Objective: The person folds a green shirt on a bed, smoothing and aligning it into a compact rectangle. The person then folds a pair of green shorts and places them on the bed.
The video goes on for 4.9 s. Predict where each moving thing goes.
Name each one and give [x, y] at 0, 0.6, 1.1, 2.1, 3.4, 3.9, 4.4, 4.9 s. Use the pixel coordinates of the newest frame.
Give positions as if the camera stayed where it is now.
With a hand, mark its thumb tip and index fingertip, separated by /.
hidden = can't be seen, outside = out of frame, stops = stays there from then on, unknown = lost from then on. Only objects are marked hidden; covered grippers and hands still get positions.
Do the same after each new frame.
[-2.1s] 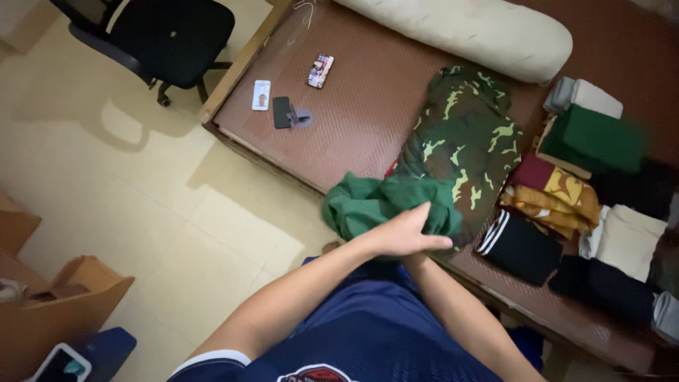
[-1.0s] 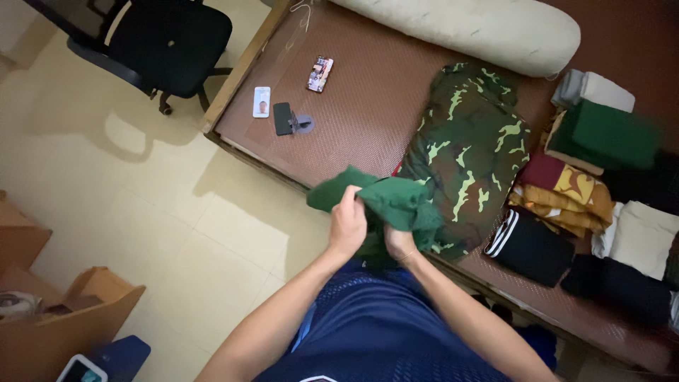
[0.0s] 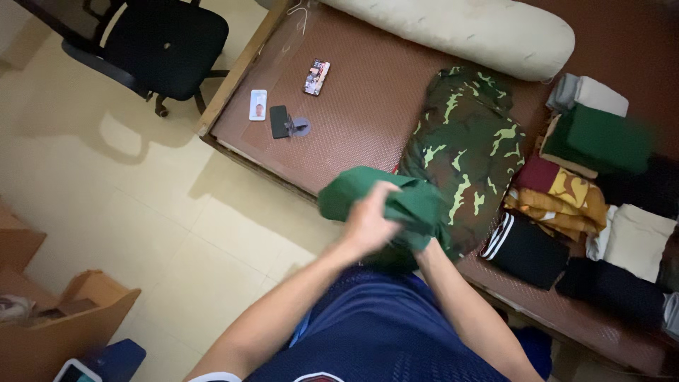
green shorts: [387, 207] [390, 210] [393, 208] [400, 207] [396, 216] [416, 216] [395, 210] [360, 204]
left hand: [394, 220]/[392, 193] [390, 250]/[388, 191] [375, 210]/[378, 189] [410, 250]/[410, 232] [398, 220]/[400, 196] [413, 254]/[422, 236] [390, 210]/[383, 192] [342, 185]/[352, 183]
right hand: [398, 204]/[391, 194] [392, 201]/[389, 189] [390, 208]/[395, 191] [403, 195]/[403, 182] [398, 192]/[395, 183] [412, 200]/[405, 192] [408, 193]/[402, 185] [392, 195]/[395, 200]

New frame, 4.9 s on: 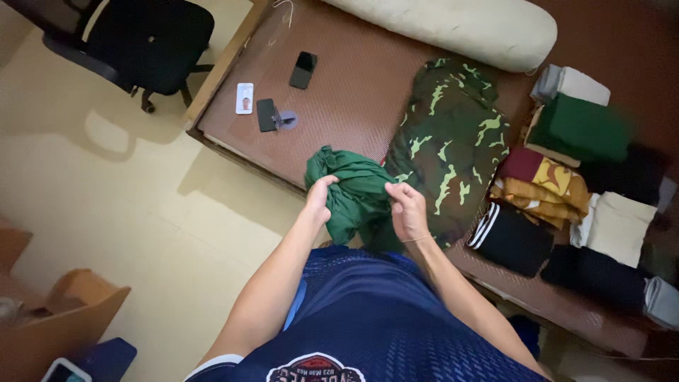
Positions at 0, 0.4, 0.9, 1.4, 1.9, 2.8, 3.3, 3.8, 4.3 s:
green shorts: [355, 196] [361, 199] [349, 188] [346, 186] [359, 186] [393, 200] [396, 196] [400, 197] [386, 203]
left hand: [338, 177]/[347, 176] [357, 186]/[369, 190] [351, 183]/[346, 179] [372, 191]/[366, 179] [378, 201]/[375, 186] [406, 229]/[400, 203] [406, 227]/[400, 214] [403, 228]/[396, 201] [373, 197]/[371, 183]
right hand: [387, 188]/[390, 193] [382, 197]/[373, 184] [381, 204]/[376, 200] [381, 199]/[381, 193] [386, 193]/[382, 191] [405, 181]/[393, 174] [410, 181]/[397, 172] [415, 180]/[398, 169] [378, 183]/[362, 180]

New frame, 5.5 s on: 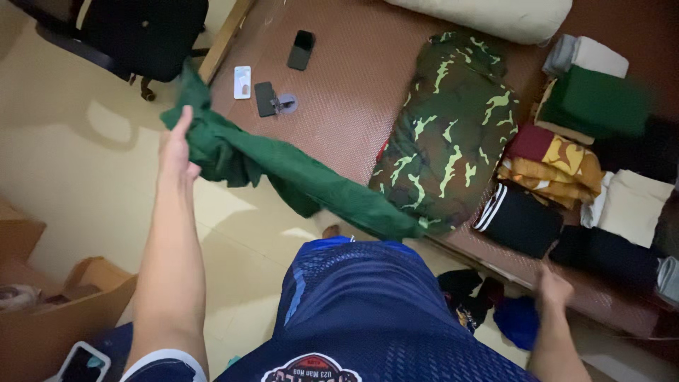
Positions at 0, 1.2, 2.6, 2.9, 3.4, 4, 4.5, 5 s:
green shorts: [271, 161] [376, 190] [305, 160] [315, 147] [325, 156] [354, 182] [363, 204] [378, 225]
left hand: [190, 107]/[197, 105] [350, 153]/[351, 143] [265, 94]/[267, 69] [291, 88]/[280, 67] [267, 98]/[259, 85] [255, 175]/[277, 162] [337, 183]/[312, 176] [362, 196]/[372, 183]
right hand: [534, 255]/[539, 270] [397, 173]/[400, 158] [392, 192]/[392, 184] [344, 170]/[365, 147] [382, 155]/[379, 139] [435, 159]/[437, 145] [419, 193]/[418, 184] [444, 188]/[438, 212]

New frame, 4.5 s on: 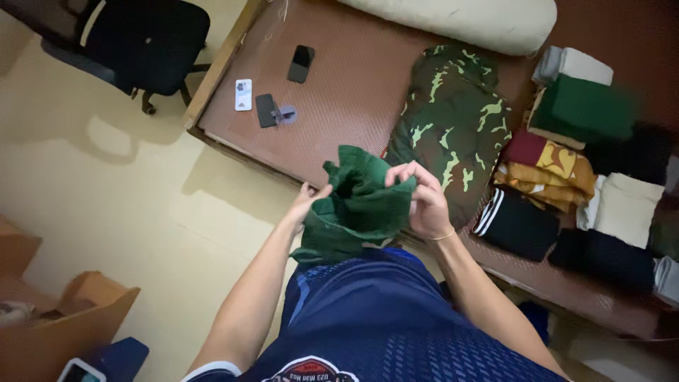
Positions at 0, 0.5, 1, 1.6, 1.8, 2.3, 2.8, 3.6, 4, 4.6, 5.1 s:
green shorts: [355, 207] [371, 226] [365, 217] [349, 202] [348, 202] [350, 210] [353, 216] [357, 213] [355, 214] [359, 218] [366, 217]
left hand: [329, 188]/[305, 182] [354, 200]/[364, 186] [333, 201]/[335, 191] [319, 170]/[321, 173] [314, 168]/[319, 168] [339, 175]/[339, 174] [353, 179]/[355, 178] [368, 191]/[369, 178] [371, 192]/[375, 181] [376, 199]/[372, 188] [376, 206]/[381, 190]
right hand: [409, 192]/[407, 184] [432, 185]/[428, 210] [405, 206]/[410, 187] [397, 207]/[390, 201] [402, 192]/[397, 186] [405, 198]/[385, 187] [390, 207]/[376, 190] [387, 207]/[382, 194] [384, 208]/[382, 193] [389, 206]/[385, 194] [389, 191]/[392, 182]

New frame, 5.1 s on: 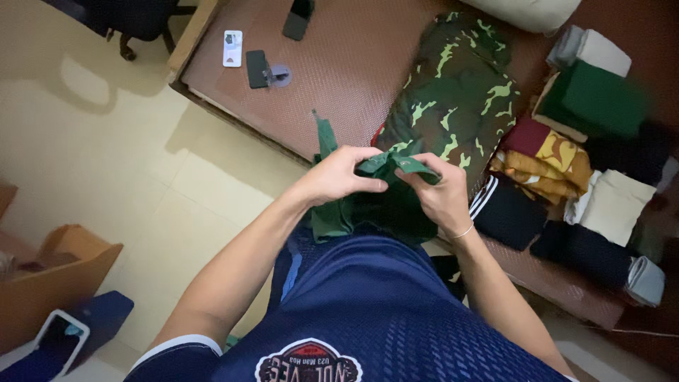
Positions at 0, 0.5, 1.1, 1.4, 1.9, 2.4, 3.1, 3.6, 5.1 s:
green shorts: [371, 197] [374, 197] [373, 198] [369, 195] [374, 183] [370, 173] [368, 174] [366, 171] [363, 169]
left hand: [384, 187]/[390, 171] [387, 185]/[386, 177] [391, 182]/[397, 171] [385, 171]/[389, 161] [357, 141]/[360, 131] [349, 131]/[347, 122] [360, 145]/[356, 136] [366, 145]/[358, 142] [364, 145]/[356, 143]
right hand: [400, 172]/[403, 163] [405, 173]/[404, 163] [411, 188]/[410, 176] [413, 204]/[407, 187] [439, 183]/[443, 157] [443, 155]/[407, 180] [402, 153]/[398, 141] [396, 154]/[389, 141] [393, 155]/[385, 142]

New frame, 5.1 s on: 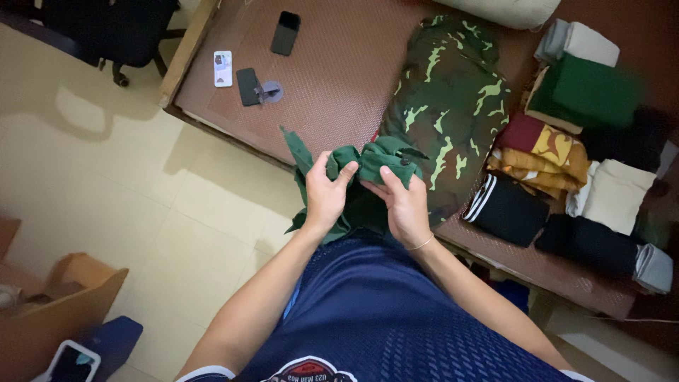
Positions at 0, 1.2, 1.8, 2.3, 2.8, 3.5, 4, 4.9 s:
left hand: [357, 162]/[349, 160] [363, 168]/[357, 154] [365, 169]/[358, 157] [342, 155]/[348, 155] [347, 156]/[351, 157] [360, 165]/[363, 163] [363, 167]/[361, 160] [364, 180]/[364, 172]
right hand: [386, 169]/[377, 157] [390, 167]/[381, 156] [389, 164]/[377, 160] [392, 170]/[388, 165] [404, 165]/[395, 163] [375, 175]/[381, 178] [372, 174]/[376, 171] [369, 186]/[385, 183]

